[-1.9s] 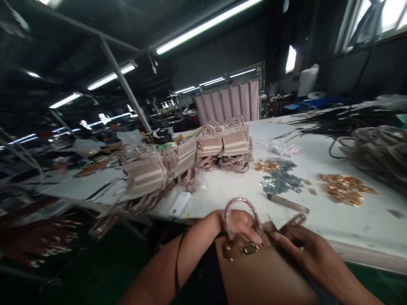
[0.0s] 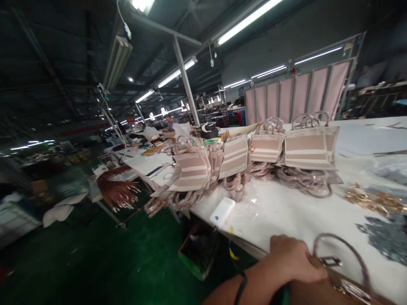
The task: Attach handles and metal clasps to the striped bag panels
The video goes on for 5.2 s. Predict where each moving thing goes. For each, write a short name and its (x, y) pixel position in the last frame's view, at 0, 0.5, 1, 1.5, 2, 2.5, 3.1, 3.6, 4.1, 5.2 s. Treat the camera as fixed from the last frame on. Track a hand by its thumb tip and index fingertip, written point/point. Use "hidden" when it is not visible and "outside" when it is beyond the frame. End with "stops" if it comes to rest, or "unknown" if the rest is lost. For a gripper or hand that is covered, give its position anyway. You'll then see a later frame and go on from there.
brown bag panel with handles and striped lining: (337, 290) outside outside outside outside (357, 302) outside outside outside outside
slim metal hand tool: hidden (352, 239) (342, 240) (339, 240) (337, 239) (380, 252) outside outside (353, 245) (339, 231)
left hand: (341, 289)/(314, 272) (329, 259)/(312, 254) (327, 257)/(313, 254) (323, 256)/(313, 255) (323, 255)/(313, 254) (329, 257)/(311, 254) (325, 256)/(312, 255) (324, 254)/(314, 253) (324, 255)/(313, 254) (320, 257)/(312, 255)

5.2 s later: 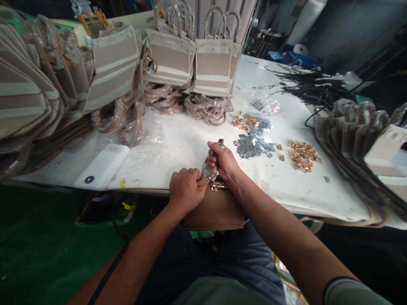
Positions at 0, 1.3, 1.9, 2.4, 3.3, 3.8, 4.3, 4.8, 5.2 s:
brown bag panel with handles and striped lining: (214, 209) (214, 209) (214, 210) (215, 209) (215, 209) (214, 218) (235, 221) hidden hidden
slim metal hand tool: (218, 157) (232, 177) (232, 179) (223, 158) (216, 158) hidden hidden hidden outside
left hand: (204, 182)/(198, 183) (204, 181)/(198, 183) (204, 181)/(198, 183) (203, 180)/(198, 183) (202, 180)/(200, 182) (202, 192)/(201, 188) (235, 229)/(222, 200) unknown
right hand: (208, 142)/(214, 148) (221, 183)/(223, 178) (224, 186)/(228, 185) (213, 143)/(220, 154) (206, 146)/(214, 154) unknown

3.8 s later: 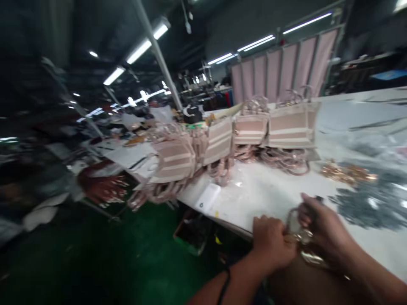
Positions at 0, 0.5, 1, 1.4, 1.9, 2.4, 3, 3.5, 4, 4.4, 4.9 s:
brown bag panel with handles and striped lining: (308, 281) (341, 285) hidden hidden outside outside outside outside outside outside outside
slim metal hand tool: hidden hidden hidden hidden (366, 247) (341, 229) (365, 256) (366, 255) (337, 240) (300, 229) (359, 259)
left hand: (287, 239)/(285, 235) (341, 288)/(317, 254) unknown

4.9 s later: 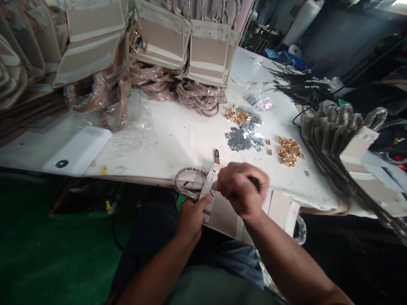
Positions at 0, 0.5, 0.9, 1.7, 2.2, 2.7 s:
brown bag panel with handles and striped lining: (245, 212) (251, 215) (253, 215) (248, 213) (247, 210) (244, 212)
slim metal hand tool: (235, 185) (244, 181) (227, 182) hidden hidden hidden
left hand: (214, 196)/(212, 194) (214, 198)/(211, 194) (213, 202)/(209, 197) (213, 190)/(216, 171) stops
right hand: (229, 177)/(231, 192) (234, 170)/(235, 186) (224, 182)/(221, 181) (223, 190)/(222, 183) (221, 188)/(221, 179) (220, 189)/(220, 179)

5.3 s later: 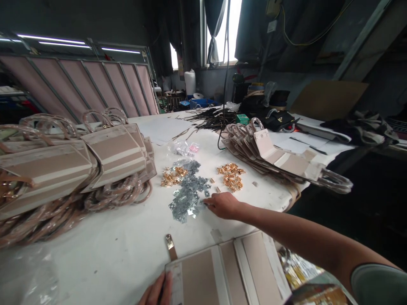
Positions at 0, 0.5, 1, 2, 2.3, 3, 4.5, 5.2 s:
slim metal hand tool: hidden hidden hidden outside outside hidden (196, 282) (167, 274)
small silver backing plate: (202, 202) (208, 208) (205, 209) (165, 294) (168, 303) hidden hidden hidden
right hand: (209, 206)/(203, 202) (216, 208)/(213, 211) (214, 210)/(210, 211) (179, 299)/(174, 297) outside (182, 294)/(178, 301) (185, 253)/(193, 263) (147, 272)/(167, 287)

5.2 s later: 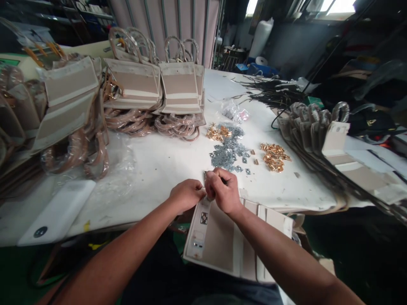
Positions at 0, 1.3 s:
slim metal hand tool: (219, 183) (209, 183)
right hand: (209, 173)/(215, 192) (193, 176)/(205, 191)

